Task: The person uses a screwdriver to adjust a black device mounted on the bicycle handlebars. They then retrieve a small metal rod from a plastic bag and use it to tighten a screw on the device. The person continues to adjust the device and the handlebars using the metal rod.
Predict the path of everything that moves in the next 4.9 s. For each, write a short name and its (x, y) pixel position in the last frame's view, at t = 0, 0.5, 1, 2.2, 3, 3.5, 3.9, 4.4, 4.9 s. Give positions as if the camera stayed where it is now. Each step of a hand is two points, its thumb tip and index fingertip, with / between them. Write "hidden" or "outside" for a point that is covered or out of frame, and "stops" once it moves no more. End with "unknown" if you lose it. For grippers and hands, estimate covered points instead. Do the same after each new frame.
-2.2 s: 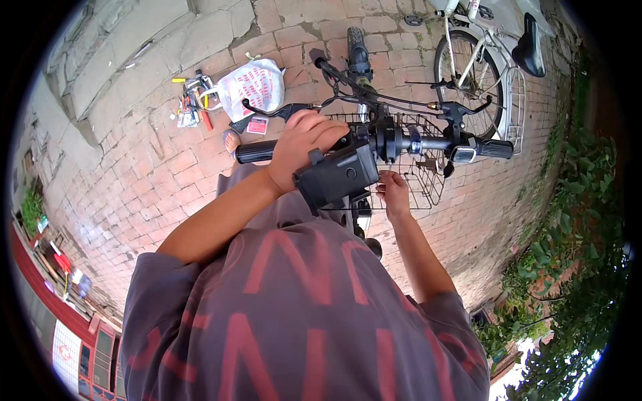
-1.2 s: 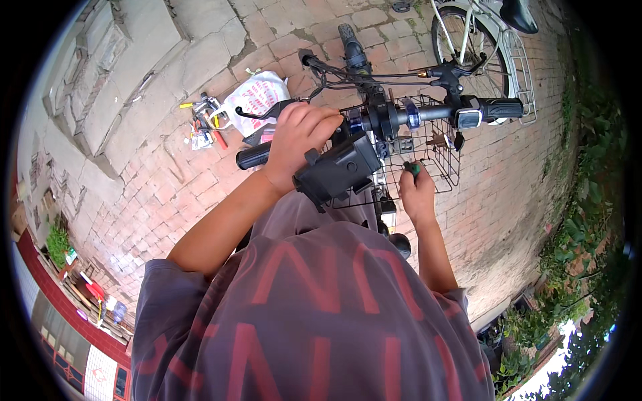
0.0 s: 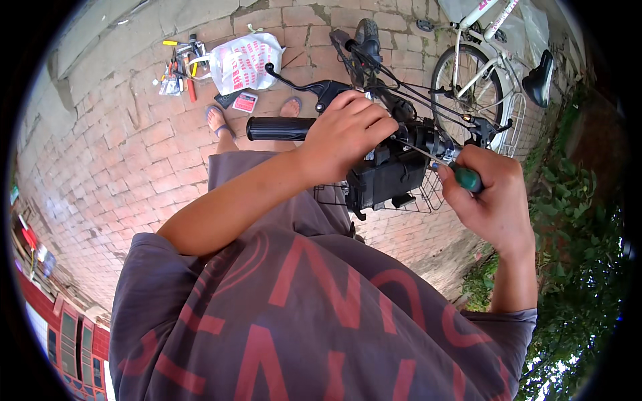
green and black T-handle screwdriver: (461, 175) (454, 179) (447, 180) (437, 200) (430, 196) (434, 192) (430, 184) (425, 192) (450, 185)
left hand: (365, 140)/(392, 126) (365, 137)/(393, 125) (365, 142)/(393, 127) (372, 156)/(398, 129) (365, 143)/(395, 123) (364, 148)/(399, 119) (368, 136)/(382, 114) (371, 127)/(388, 114) (369, 132)/(390, 117)
right hand: (445, 172)/(470, 177) (438, 173)/(464, 180) (434, 174)/(462, 179) (417, 210)/(487, 133) (442, 212)/(417, 189) (418, 221)/(421, 197) (426, 210)/(424, 186) (442, 216)/(435, 181) (435, 204)/(442, 180)

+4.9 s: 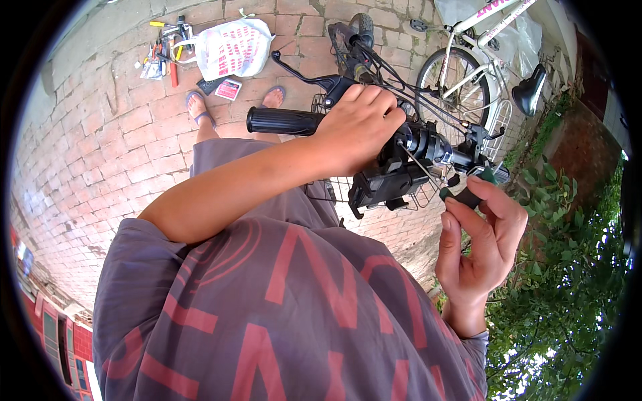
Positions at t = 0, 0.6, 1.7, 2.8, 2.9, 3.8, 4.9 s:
green and black T-handle screwdriver: (463, 193) (464, 181) (449, 182) (454, 198) (448, 196) (446, 199) (389, 240)
black phone holder: (387, 182) (390, 179) (391, 179) (387, 181) (386, 180) (387, 183) (353, 110)
left hand: (372, 130)/(395, 117) (368, 134)/(392, 118) (369, 133)/(391, 118) (373, 127)/(389, 117) (371, 128)/(391, 118) (367, 134)/(391, 119) (350, 135)/(361, 125)
right hand: (447, 209)/(458, 189) (443, 224)/(439, 208) (455, 206)/(457, 191) (453, 213)/(470, 175) (458, 217)/(459, 183) (418, 234)/(415, 228) (395, 229)/(396, 225)

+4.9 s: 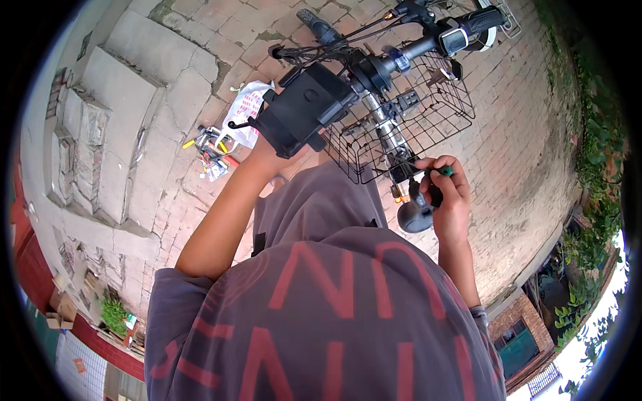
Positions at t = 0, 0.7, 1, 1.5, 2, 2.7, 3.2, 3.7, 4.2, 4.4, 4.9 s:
green and black T-handle screwdriver: (437, 182) (355, 136) (361, 134) (369, 130) (364, 130) (412, 207) (402, 213) (402, 209) (317, 228) (316, 222) (312, 207)
black phone holder: (304, 108) (292, 91) (292, 93) (306, 110) (318, 119) (326, 125) (307, 117) (306, 120) (301, 134) stops
left hand: (321, 124)/(322, 111) (323, 95)/(319, 84) (323, 96)/(315, 88) (331, 129)/(330, 123) (335, 102)/(327, 79) (355, 81)/(346, 97) (316, 70)/(319, 84) (318, 74)/(324, 89) (322, 85)/(317, 97) stops
right hand: (436, 168)/(434, 163) (346, 110)/(342, 111) (347, 113)/(341, 115) (345, 115)/(352, 113) (341, 119)/(352, 114) (422, 196)/(415, 179) (404, 202)/(398, 191) (393, 202)/(395, 191) (313, 207)/(321, 199) (313, 204)/(327, 197) (310, 195)/(331, 188)

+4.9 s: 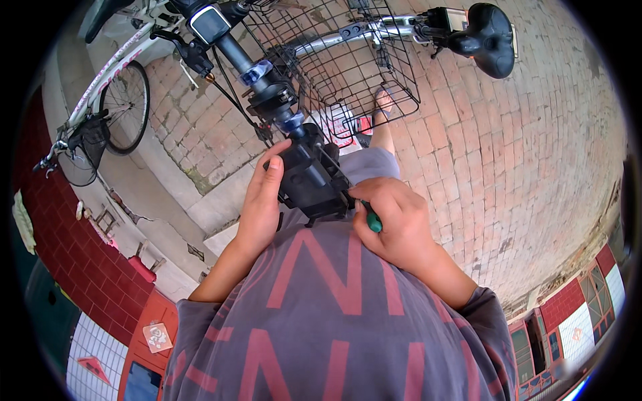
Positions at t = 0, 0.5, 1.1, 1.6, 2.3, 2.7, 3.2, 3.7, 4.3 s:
green and black T-handle screwdriver: (369, 215) (341, 213) (348, 236) (351, 211) (365, 203) (315, 224) (361, 210) (331, 219) (346, 218)
black phone holder: (313, 180) (307, 179) (299, 181) stops
left hand: (269, 153)/(290, 143) (272, 152)/(287, 140) (309, 138)/(309, 126) (310, 139)/(319, 128) (314, 154)/(320, 156) (315, 138)/(322, 136) (314, 137)/(316, 125) (314, 135)/(323, 123) (317, 133)/(326, 120)
right hand: (362, 205)/(361, 192) (350, 205)/(346, 181) (337, 217)/(333, 215) (414, 190)/(448, 163) (346, 217)/(368, 188) (307, 240)/(304, 228) (355, 224)/(380, 169) (331, 234)/(327, 214) (349, 219)/(374, 160)

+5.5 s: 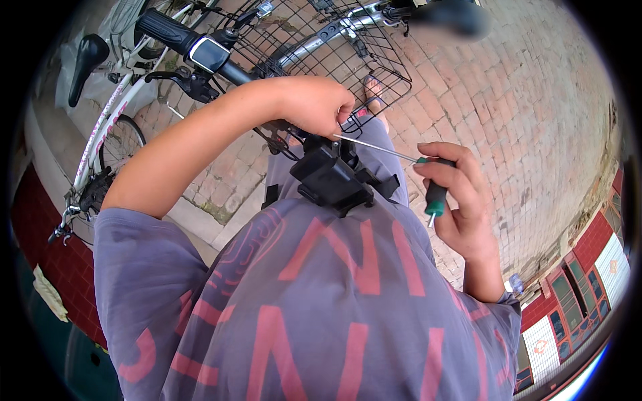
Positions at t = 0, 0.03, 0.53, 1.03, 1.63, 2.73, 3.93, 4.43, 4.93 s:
green and black T-handle screwdriver: (433, 180) (457, 179) (460, 189) (423, 150) (380, 165) (382, 137) (382, 137) (382, 137) hidden
white bag with red print: (348, 123) (348, 123) (348, 123) (348, 123) (335, 130) (357, 126) (355, 123) (359, 123) (358, 129)
left hand: (330, 134)/(331, 120) (329, 134)/(331, 120) (291, 88)/(298, 73) (350, 196)/(346, 193) (344, 150)/(327, 142) (365, 130)/(361, 132) (351, 119)/(348, 119) (359, 124)/(356, 123) (340, 114)/(337, 115)
right hand: (438, 176)/(439, 159) (455, 166)/(456, 150) (457, 181)/(452, 178) (422, 145)/(418, 148) (382, 163)/(381, 164) (358, 147)/(359, 144) (354, 124)/(352, 122) (342, 116)/(340, 112) (356, 136)/(351, 135)

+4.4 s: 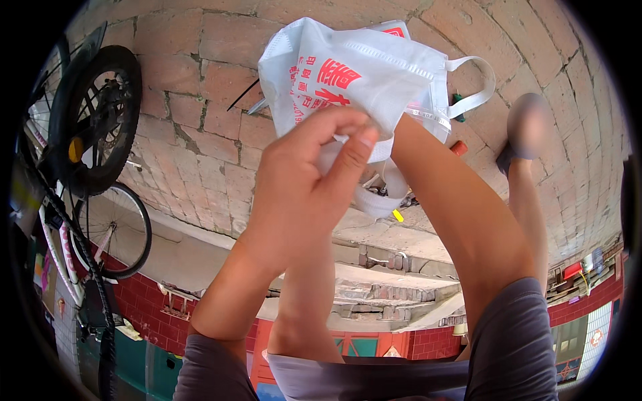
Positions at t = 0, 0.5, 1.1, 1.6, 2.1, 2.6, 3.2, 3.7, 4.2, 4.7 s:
white bag with red print: (351, 88) (366, 97) (419, 185) (312, 92) (308, 112) (326, 130) stops
left hand: (334, 115)/(327, 107) (301, 62)/(296, 67) (391, 288)/(381, 283) (183, 91)/(177, 91) (340, 120)/(339, 113) (393, 138)/(392, 132) unknown
right hand: (304, 70)/(302, 57) (377, 109)/(365, 103) (461, 106)/(445, 101) (389, 136)/(401, 124) (397, 133)/(396, 133) (461, 82)/(464, 85) unknown

